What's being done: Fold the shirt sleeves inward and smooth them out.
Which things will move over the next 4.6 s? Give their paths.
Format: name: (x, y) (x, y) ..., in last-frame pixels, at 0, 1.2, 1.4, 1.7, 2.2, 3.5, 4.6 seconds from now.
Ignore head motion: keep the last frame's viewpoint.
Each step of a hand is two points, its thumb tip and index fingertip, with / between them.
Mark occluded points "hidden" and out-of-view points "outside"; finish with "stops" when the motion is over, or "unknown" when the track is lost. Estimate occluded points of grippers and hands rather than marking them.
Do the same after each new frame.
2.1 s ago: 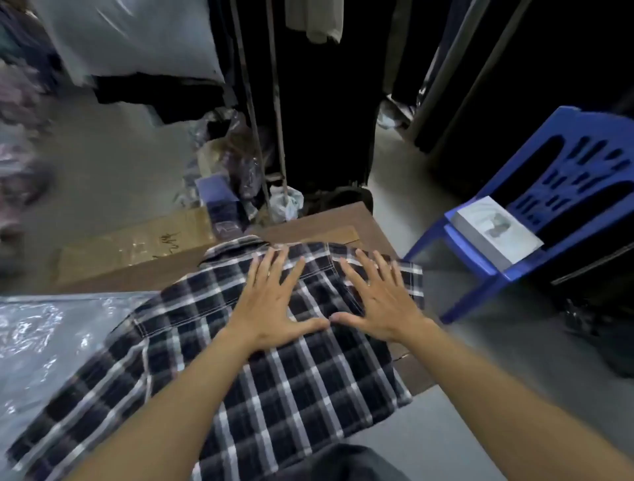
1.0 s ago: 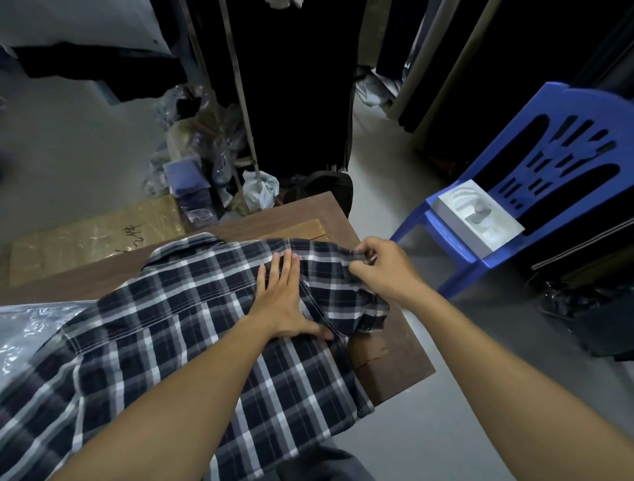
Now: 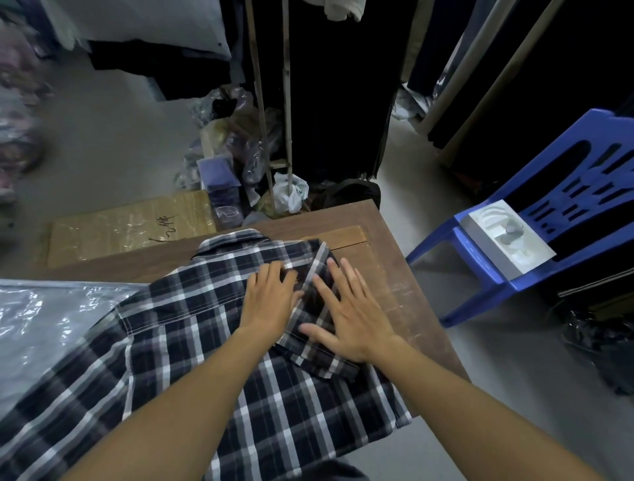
dark plaid shirt: (243, 372) (213, 383) (201, 393) (221, 382) (242, 378) (241, 373) (254, 371)
left hand: (300, 289)/(292, 273) (7, 401)/outside (37, 388)/(2, 405) (197, 367)/(189, 366) (172, 398)/(149, 348) (200, 428)/(153, 346) (140, 312)/(138, 317)
right hand: (302, 325)/(316, 272) (129, 439)/(125, 324) (125, 414)/(127, 311) (156, 297)/(169, 306) (146, 331)/(138, 317) (162, 310)/(140, 293) (329, 272)/(336, 272)

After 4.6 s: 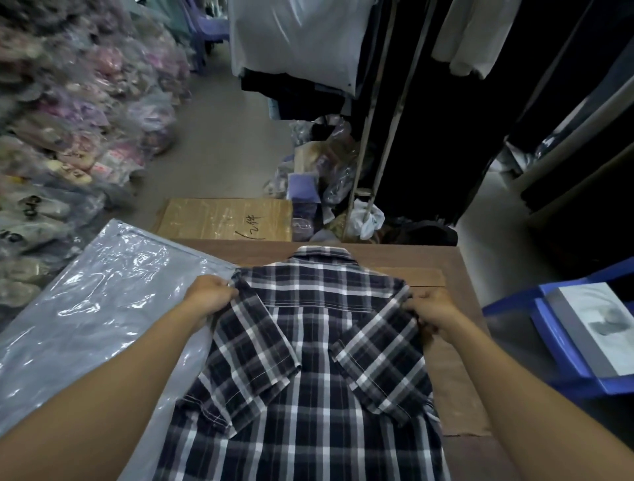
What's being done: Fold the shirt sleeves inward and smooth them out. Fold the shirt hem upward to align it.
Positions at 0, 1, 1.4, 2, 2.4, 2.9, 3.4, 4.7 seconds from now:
dark plaid shirt: (315, 377) (312, 334) (315, 374) (323, 339) (328, 307) (328, 307) (327, 314) (329, 334)
left hand: (236, 294)/(233, 297) (219, 248)/(223, 271) (231, 310)/(228, 320) (251, 253)/(235, 252) (277, 247)/(262, 244) (251, 287)/(253, 280) (245, 314)/(254, 308) (294, 271)/(262, 238)
right hand: (402, 307)/(411, 309) (425, 243)/(417, 259) (408, 313)/(417, 326) (398, 273)/(390, 270) (390, 255)/(391, 250) (426, 294)/(413, 290) (410, 308)/(406, 303) (377, 286)/(391, 255)

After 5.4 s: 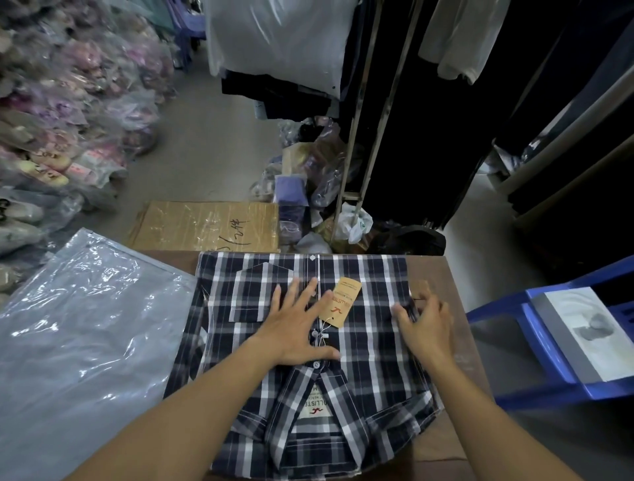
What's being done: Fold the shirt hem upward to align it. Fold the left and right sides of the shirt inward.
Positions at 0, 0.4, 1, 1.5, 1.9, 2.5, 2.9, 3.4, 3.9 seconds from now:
dark plaid shirt: (307, 362) (308, 358) (324, 355) (271, 359) (261, 362) (266, 356) (265, 349) (263, 356) (266, 359)
left hand: (341, 353)/(329, 288) (343, 362)/(331, 292) (318, 385)/(312, 293) (254, 266)/(275, 291) (220, 296)/(225, 298) (232, 286)/(232, 285) (263, 280)/(253, 248) (263, 287)/(250, 255) (261, 267)/(252, 250)
right hand: (395, 305)/(419, 297) (394, 319)/(399, 320) (405, 304)/(407, 296) (255, 314)/(269, 293) (253, 296)/(253, 292) (272, 315)/(296, 284) (269, 285)/(279, 255) (264, 333)/(287, 293) (287, 365)/(310, 328)

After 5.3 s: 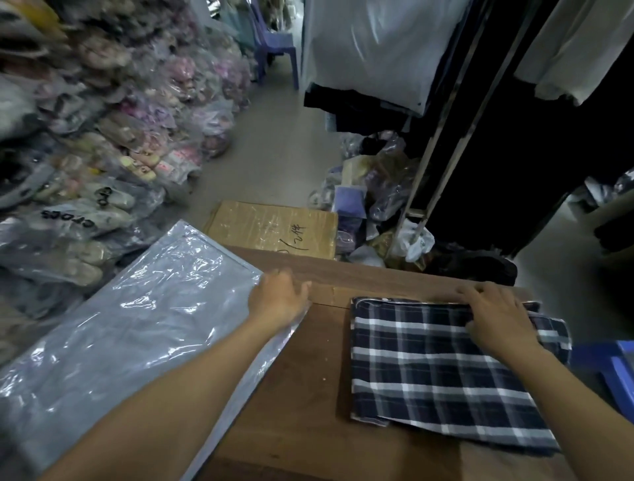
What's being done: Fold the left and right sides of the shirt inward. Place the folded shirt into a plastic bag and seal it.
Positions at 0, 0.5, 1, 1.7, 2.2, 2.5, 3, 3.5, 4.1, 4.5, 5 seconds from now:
dark plaid shirt: (456, 369) (459, 360) (458, 360) (458, 360) (458, 360) (457, 358) (456, 360) (388, 354) (379, 347) (335, 340) (311, 351)
clear plastic zip bag: (149, 347) (160, 353) (193, 339) (187, 343) (188, 328) (190, 331) (194, 334) (195, 335) (192, 326) (207, 328) (200, 326)
left hand: (309, 278)/(293, 287) (270, 275)/(234, 261) (286, 294)/(277, 271) (252, 291)/(266, 266) (260, 295)/(262, 267) (267, 314)/(270, 292) (290, 335)/(292, 299) (290, 341)/(297, 293) (296, 346)/(300, 290) (313, 350)/(318, 291) (320, 342)/(313, 280)
right hand: (476, 323)/(463, 290) (356, 318)/(348, 301) (297, 292)/(303, 288) (300, 360)/(283, 301) (276, 377)/(287, 302) (341, 342)/(323, 328) (353, 349)/(342, 334) (305, 337)/(299, 332) (352, 300)/(355, 275) (317, 297)/(323, 283) (390, 322)/(409, 314)

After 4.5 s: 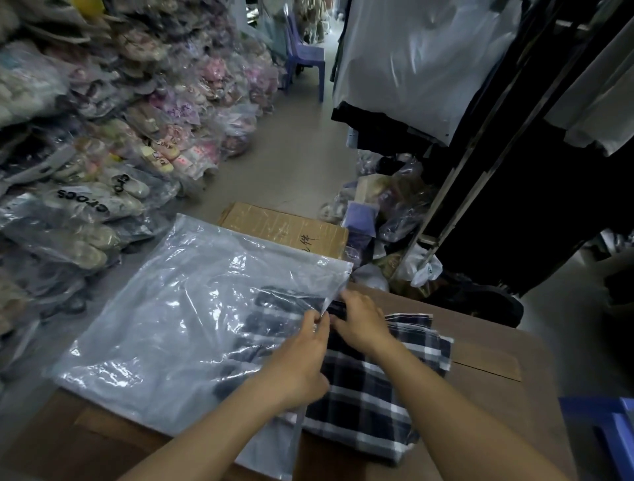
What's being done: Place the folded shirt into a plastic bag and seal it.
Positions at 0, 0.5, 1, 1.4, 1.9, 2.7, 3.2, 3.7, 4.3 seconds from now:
dark plaid shirt: (342, 367) (316, 375) (243, 351) (331, 359) stops
clear plastic zip bag: (208, 332) (203, 332) (229, 345) (232, 342) (264, 350) (283, 346) (295, 335) (296, 341) (298, 349)
left hand: (316, 373)/(328, 312) (324, 365)/(323, 300) (343, 389)/(351, 318) (352, 387)/(358, 320) (387, 338)/(396, 337) (403, 263)/(398, 271) (397, 237)/(392, 249) (402, 236)/(400, 248) (362, 273)/(355, 263)
right hand: (325, 317)/(331, 303) (397, 353)/(417, 347) (334, 326)/(334, 327) (373, 306)/(371, 311) (401, 290)/(394, 302) (404, 278)/(404, 290) (396, 345)/(398, 355) (404, 468)/(409, 474) (384, 366)/(397, 379)

